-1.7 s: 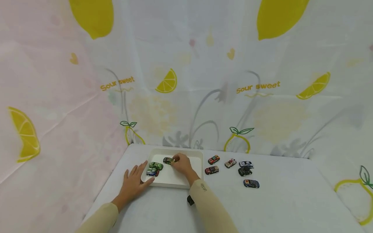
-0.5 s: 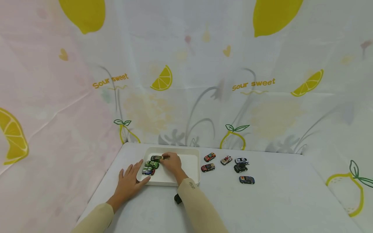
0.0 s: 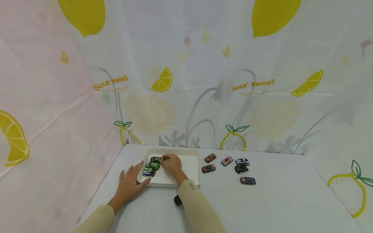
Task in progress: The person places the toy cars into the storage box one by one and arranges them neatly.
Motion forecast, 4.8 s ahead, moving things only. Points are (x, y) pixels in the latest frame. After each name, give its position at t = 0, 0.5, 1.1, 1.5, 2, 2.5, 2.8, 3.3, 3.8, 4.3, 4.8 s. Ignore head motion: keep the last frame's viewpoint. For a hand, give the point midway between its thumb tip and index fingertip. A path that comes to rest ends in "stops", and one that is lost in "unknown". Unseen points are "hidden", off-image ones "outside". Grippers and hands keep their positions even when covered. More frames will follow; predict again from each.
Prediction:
right hand: (157, 160) (156, 160) (155, 160) (155, 160) (156, 157) (182, 147) (199, 146) (227, 145) (244, 152) (240, 161) (237, 168)

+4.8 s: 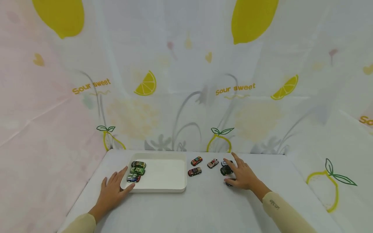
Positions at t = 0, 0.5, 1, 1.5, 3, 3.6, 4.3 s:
dark blue and orange toy car: (230, 183) (230, 183) (235, 181) (235, 182) (199, 173) (209, 180) (209, 181)
right hand: (222, 170) (222, 174) (227, 178) (230, 184) (192, 174) (205, 181) (224, 169)

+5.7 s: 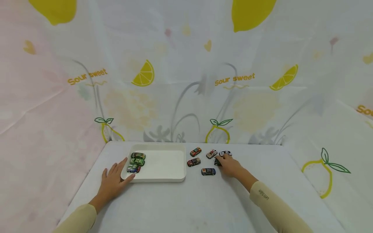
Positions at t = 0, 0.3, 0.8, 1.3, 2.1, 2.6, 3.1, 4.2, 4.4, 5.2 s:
dark green toy tank: (219, 161) (217, 160) (214, 152) (192, 155) (160, 164) (152, 167) stops
right hand: (215, 162) (215, 163) (211, 154) (189, 156) (156, 165) (149, 168) stops

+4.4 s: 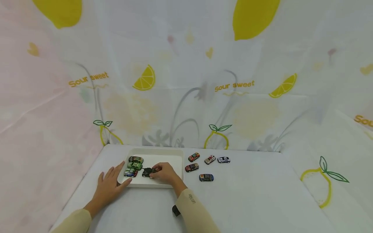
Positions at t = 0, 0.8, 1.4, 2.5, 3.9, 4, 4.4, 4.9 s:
right hand: (147, 173) (147, 174) (148, 174) (164, 154) (217, 157) (218, 157) (217, 156) (217, 160)

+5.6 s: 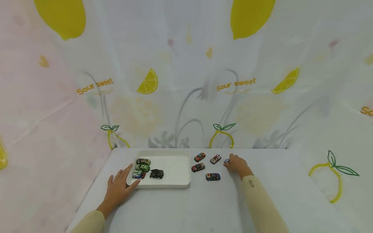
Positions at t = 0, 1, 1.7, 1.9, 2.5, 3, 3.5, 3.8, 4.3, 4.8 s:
white and blue toy car: (228, 161) (205, 147) (185, 150) (178, 153) (164, 158) (161, 161) (160, 165) stops
right hand: (226, 163) (201, 149) (180, 154) (174, 156) (161, 160) (158, 163) (158, 166) stops

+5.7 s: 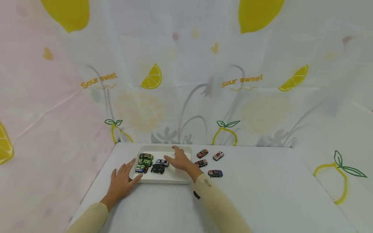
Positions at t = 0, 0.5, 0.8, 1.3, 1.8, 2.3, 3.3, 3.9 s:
right hand: (165, 151) (179, 144) (167, 153) (151, 167) (153, 163) (201, 139) (223, 153) (210, 161)

